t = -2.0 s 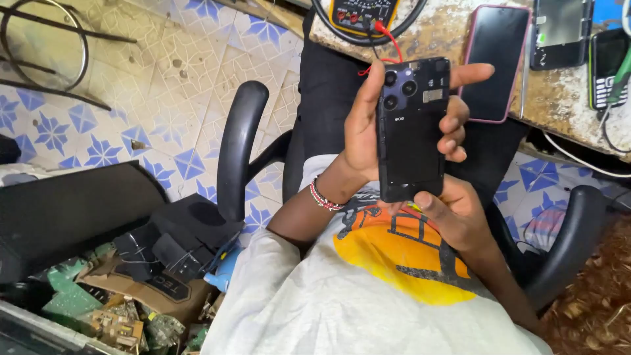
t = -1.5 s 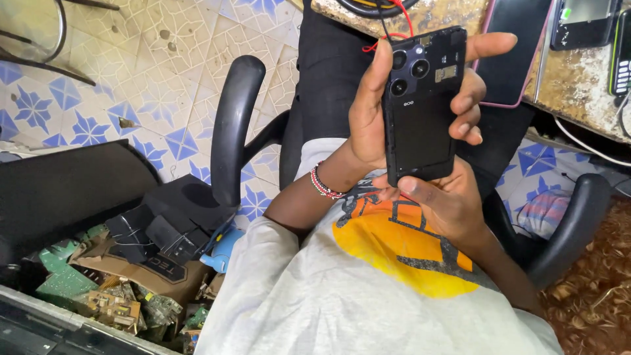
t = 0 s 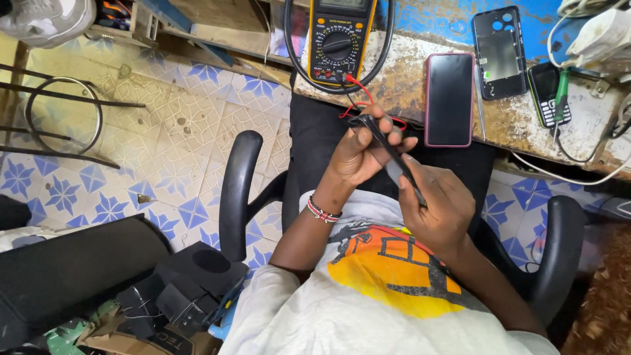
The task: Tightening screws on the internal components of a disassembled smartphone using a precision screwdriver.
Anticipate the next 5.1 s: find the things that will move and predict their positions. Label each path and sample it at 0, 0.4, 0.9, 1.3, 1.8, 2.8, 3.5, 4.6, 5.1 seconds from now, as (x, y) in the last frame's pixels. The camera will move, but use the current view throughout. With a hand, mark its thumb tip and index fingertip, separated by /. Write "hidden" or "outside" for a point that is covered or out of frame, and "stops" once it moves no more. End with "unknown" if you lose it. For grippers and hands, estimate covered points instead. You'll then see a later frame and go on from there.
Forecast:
black smartphone without back cover: (390, 158) (382, 164) (407, 136) (387, 141) (386, 168) (366, 179) (400, 176) (394, 196) (393, 196)
left hand: (369, 135)/(381, 113) (370, 157)/(379, 134) (401, 132)/(411, 86) (370, 104)/(409, 87) (364, 150)/(368, 131) (312, 155)/(327, 131) (368, 125)/(427, 118) (360, 143)/(423, 133) (358, 144)/(421, 132)
right hand: (404, 174)/(403, 154) (387, 177)/(391, 163) (410, 156)/(416, 137) (410, 159)/(428, 128) (400, 187)/(392, 166) (384, 209)/(381, 175) (432, 179)/(408, 191) (429, 207)/(399, 208) (429, 206)/(400, 202)

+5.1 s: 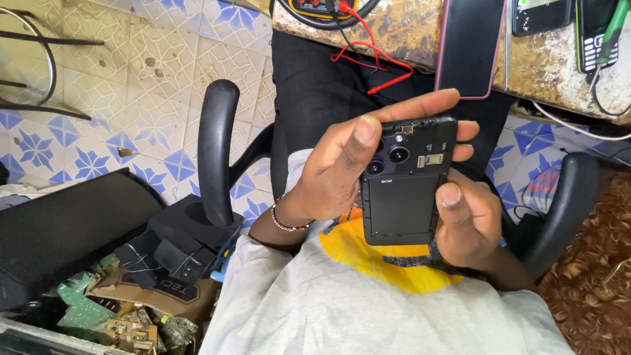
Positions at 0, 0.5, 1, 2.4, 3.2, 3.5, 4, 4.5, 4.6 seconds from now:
black smartphone without back cover: (406, 178) (407, 181) (409, 180) (383, 101) (374, 97) (387, 105) (410, 102) (424, 85) (424, 81)
green precision screwdriver: (609, 40) (609, 40) (609, 40) (609, 40) (578, 54) (600, 74) (600, 76) (539, 78) (542, 76)
left hand: (368, 127)/(450, 95) (369, 132)/(451, 99) (397, 178)/(457, 105) (386, 62)/(420, 66) (378, 53)/(407, 60) (393, 64)/(423, 71) (388, 43)/(457, 68) (398, 24)/(470, 42) (399, 23)/(469, 42)
right hand: (448, 187)/(409, 176) (444, 192)/(412, 195) (448, 193)/(418, 188) (532, 59)/(538, 32) (571, 70)/(571, 70) (601, 73)/(613, 76) (605, 77)/(610, 76) (547, 76)/(551, 80) (547, 75)/(553, 79)

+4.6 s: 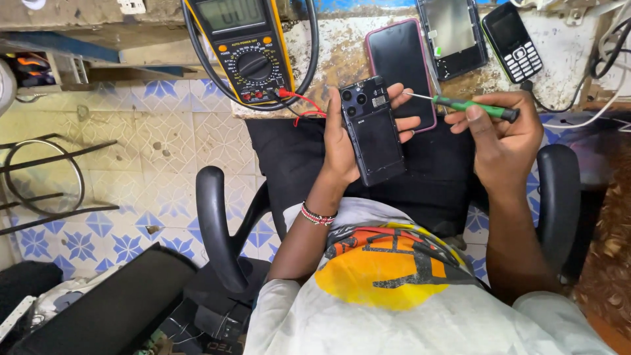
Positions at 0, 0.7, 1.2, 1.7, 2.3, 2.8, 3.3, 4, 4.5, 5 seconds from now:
black smartphone without back cover: (372, 130) (372, 130) (370, 131) (368, 134) (364, 144) (365, 147) (366, 149) (366, 147) (364, 151) (363, 152)
green precision screwdriver: (467, 106) (463, 105) (458, 119) (461, 124) (441, 147) (433, 153) (430, 159) stops
left hand: (332, 92)/(401, 87) (331, 90)/(396, 82) (325, 93)/(398, 85) (323, 95)/(399, 90) (318, 110)/(384, 86) (330, 116)/(383, 89) (334, 120)/(382, 91) (340, 118)/(382, 93) (334, 118)/(382, 95) (329, 116)/(383, 97)
right hand: (470, 106)/(479, 106) (468, 106)/(476, 103) (460, 125)/(468, 116) (462, 127)/(472, 119) (457, 155)/(457, 144) (449, 162)/(448, 149) (445, 168)/(442, 159) (438, 165)/(445, 149) (444, 164)/(442, 152) (439, 166)/(445, 144)

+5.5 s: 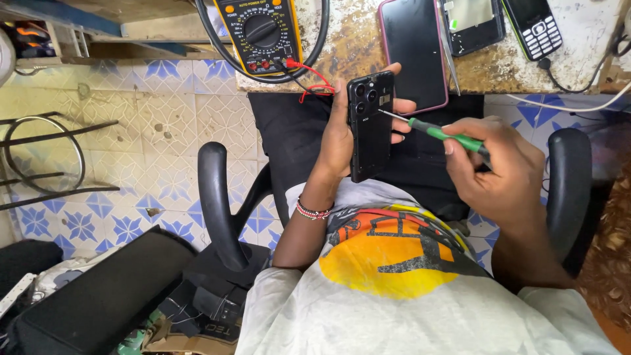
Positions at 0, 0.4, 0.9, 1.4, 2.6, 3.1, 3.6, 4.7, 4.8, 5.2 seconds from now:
green precision screwdriver: (442, 134) (453, 125) (438, 127) (437, 125) (447, 130) (451, 131) (449, 130) (475, 98) (474, 104) (476, 112)
left hand: (339, 82)/(397, 70) (338, 83)/(410, 78) (353, 86)/(409, 77) (359, 86)/(406, 74) (370, 92)/(400, 70) (373, 93)/(400, 69) (374, 94)/(400, 70) (329, 82)/(402, 68) (323, 84)/(399, 63) (319, 88)/(406, 78)
right hand: (452, 139)/(451, 130) (467, 134)/(469, 128) (454, 139)/(454, 131) (454, 133)/(453, 127) (457, 141)/(475, 121) (455, 143)/(472, 126) (453, 142)/(473, 115) (477, 104)/(489, 96) (477, 109)/(486, 106) (478, 116)/(488, 115)

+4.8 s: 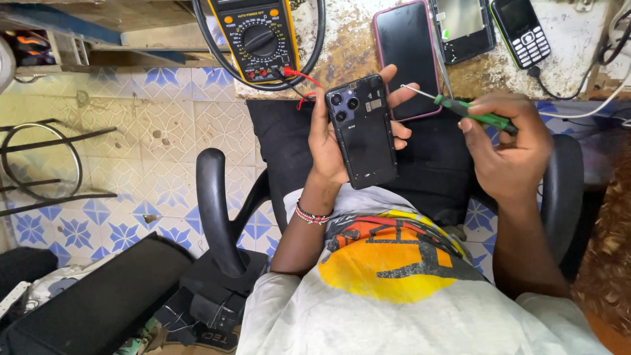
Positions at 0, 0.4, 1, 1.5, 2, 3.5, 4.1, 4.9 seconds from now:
black smartphone without back cover: (362, 131) (359, 132) (364, 133) (367, 139) (370, 137) (371, 131) (376, 125) (365, 131)
green precision screwdriver: (464, 109) (467, 117) (465, 122) (468, 129) (466, 128) (454, 124) (460, 119) (502, 75)
left hand: (318, 90)/(392, 70) (314, 95)/(399, 84) (320, 101)/(401, 88) (325, 99)/(398, 81) (330, 103)/(399, 80) (344, 126)/(404, 129) (356, 117)/(393, 77) (325, 99)/(388, 78)
right hand: (467, 115)/(476, 111) (468, 121)/(477, 120) (470, 123)/(478, 116) (478, 139)/(484, 131) (477, 138)/(485, 127) (485, 134)/(471, 135) (466, 133)/(480, 118) (505, 78)/(514, 73)

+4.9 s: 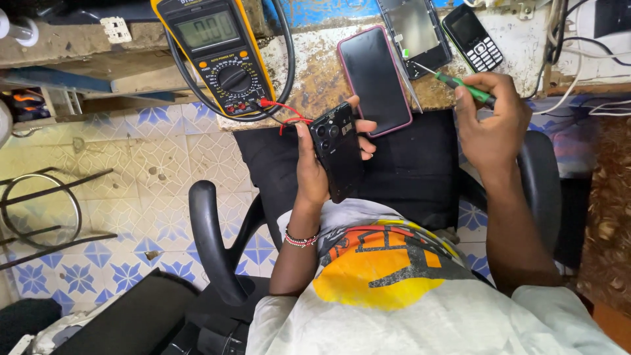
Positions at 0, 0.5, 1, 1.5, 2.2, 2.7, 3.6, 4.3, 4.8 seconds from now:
black smartphone without back cover: (339, 151) (342, 152) (351, 139) (347, 141) (344, 144) (347, 146) (350, 138) (354, 138) (358, 142)
green precision screwdriver: (458, 86) (453, 91) (430, 102) (426, 113) (424, 119) (417, 128) (423, 107) (430, 98) (431, 97)
left hand: (298, 126)/(355, 100) (293, 119)/(366, 100) (302, 105)/(372, 89) (297, 111)/(367, 89) (297, 117)/(366, 94) (311, 123)/(366, 96) (306, 114)/(367, 86) (305, 111)/(372, 84) (309, 114)/(375, 84)
right hand: (461, 88)/(469, 83) (463, 88)/(469, 88) (439, 90)/(438, 97) (435, 105)/(438, 107) (430, 119)/(436, 112) (418, 131)/(420, 128) (428, 110)/(431, 108) (430, 104)/(437, 108) (433, 103)/(440, 105)

